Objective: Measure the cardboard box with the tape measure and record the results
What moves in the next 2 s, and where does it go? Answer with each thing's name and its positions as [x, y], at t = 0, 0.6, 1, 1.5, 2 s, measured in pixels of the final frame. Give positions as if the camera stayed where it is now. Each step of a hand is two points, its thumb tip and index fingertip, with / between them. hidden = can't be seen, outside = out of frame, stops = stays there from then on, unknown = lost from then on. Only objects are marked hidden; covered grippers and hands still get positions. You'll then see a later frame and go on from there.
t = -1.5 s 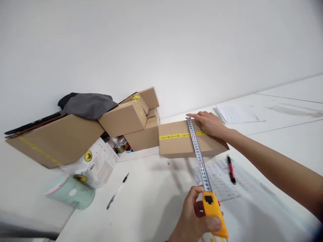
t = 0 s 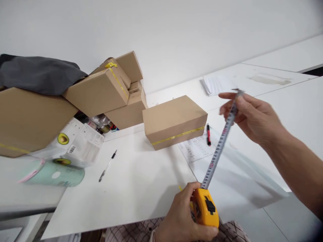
yellow tape measure: [204, 208] [202, 180] [205, 166] [204, 175] [204, 175]
red and black pen: [208, 134] [208, 134] [217, 133] [236, 121] [224, 126]
left hand: [219, 241]/[202, 189] [211, 196]/[196, 156] [208, 175]/[208, 157] [228, 171]/[215, 146] [225, 171]/[216, 148]
right hand: [237, 94]/[220, 98] [210, 139]/[218, 147] [217, 132]/[212, 132] [227, 115]/[222, 124] [207, 129]/[215, 134]

